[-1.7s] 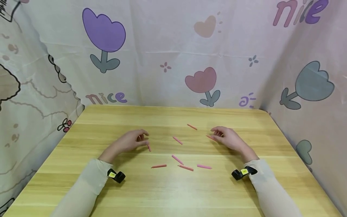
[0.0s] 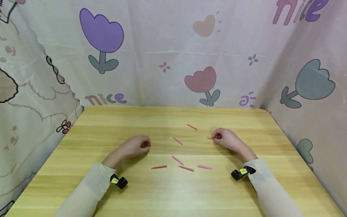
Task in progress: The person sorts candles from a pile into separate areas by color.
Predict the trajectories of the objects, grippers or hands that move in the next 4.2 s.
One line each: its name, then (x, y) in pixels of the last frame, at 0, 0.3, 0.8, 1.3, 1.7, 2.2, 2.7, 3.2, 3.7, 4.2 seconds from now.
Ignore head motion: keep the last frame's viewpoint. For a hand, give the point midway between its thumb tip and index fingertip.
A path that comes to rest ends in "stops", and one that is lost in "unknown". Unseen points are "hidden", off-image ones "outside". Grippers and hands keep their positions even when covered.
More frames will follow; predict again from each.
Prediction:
pink candle: (149, 146) (148, 146) (148, 145) (148, 145) (148, 145) (148, 141) (145, 135) (143, 131) stops
left hand: (145, 150) (145, 150) (143, 147) (143, 148) (142, 149) (145, 145) (144, 138) (141, 133) stops

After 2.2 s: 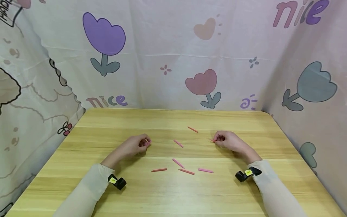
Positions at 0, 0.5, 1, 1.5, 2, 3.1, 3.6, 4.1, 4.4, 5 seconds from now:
pink candle: (148, 143) (146, 137) (144, 133) (144, 133) (146, 134) (147, 137) stops
left hand: (145, 147) (144, 139) (141, 135) (141, 134) (142, 135) stops

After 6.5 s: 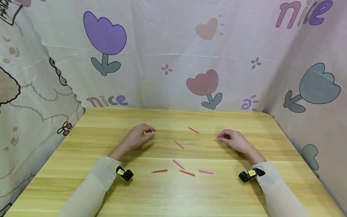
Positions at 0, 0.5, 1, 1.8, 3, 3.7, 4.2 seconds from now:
left hand: (151, 134) (160, 136) (168, 139) (174, 143) (175, 150) (172, 149) (171, 146)
right hand: (215, 139) (215, 135) (211, 134) (198, 129) (193, 131) stops

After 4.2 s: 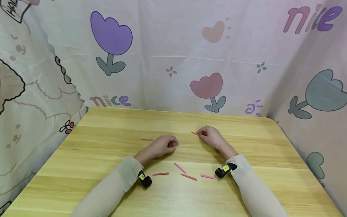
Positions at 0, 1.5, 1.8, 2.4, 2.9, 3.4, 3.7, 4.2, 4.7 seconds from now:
pink candle: (176, 146) (173, 148) (172, 147) (172, 146) (169, 142) (165, 139) (162, 137) (159, 135) (154, 134)
left hand: (174, 148) (168, 152) (168, 151) (168, 148) (166, 145) (162, 141) (159, 140) (157, 137) (152, 135)

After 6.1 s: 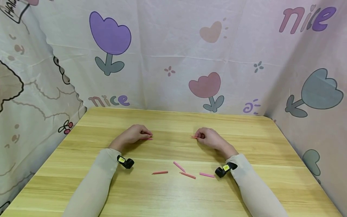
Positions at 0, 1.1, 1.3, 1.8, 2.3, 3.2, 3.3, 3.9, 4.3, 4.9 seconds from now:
red candle: (196, 137) (198, 137) (199, 137) (203, 136) (208, 135) (217, 132) (217, 133) (221, 139) stops
right hand: (194, 140) (195, 139) (196, 138) (200, 138) (205, 137) (214, 134) (215, 134) (220, 140) (220, 140) (219, 142)

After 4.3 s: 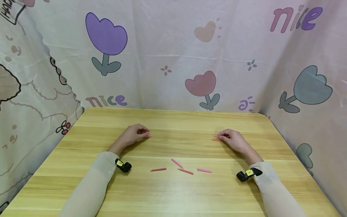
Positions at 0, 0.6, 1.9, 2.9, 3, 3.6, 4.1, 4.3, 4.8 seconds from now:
left hand: (145, 134) (151, 134) (169, 151) (176, 167) (175, 167) (173, 168) (170, 167) (171, 165) (169, 161)

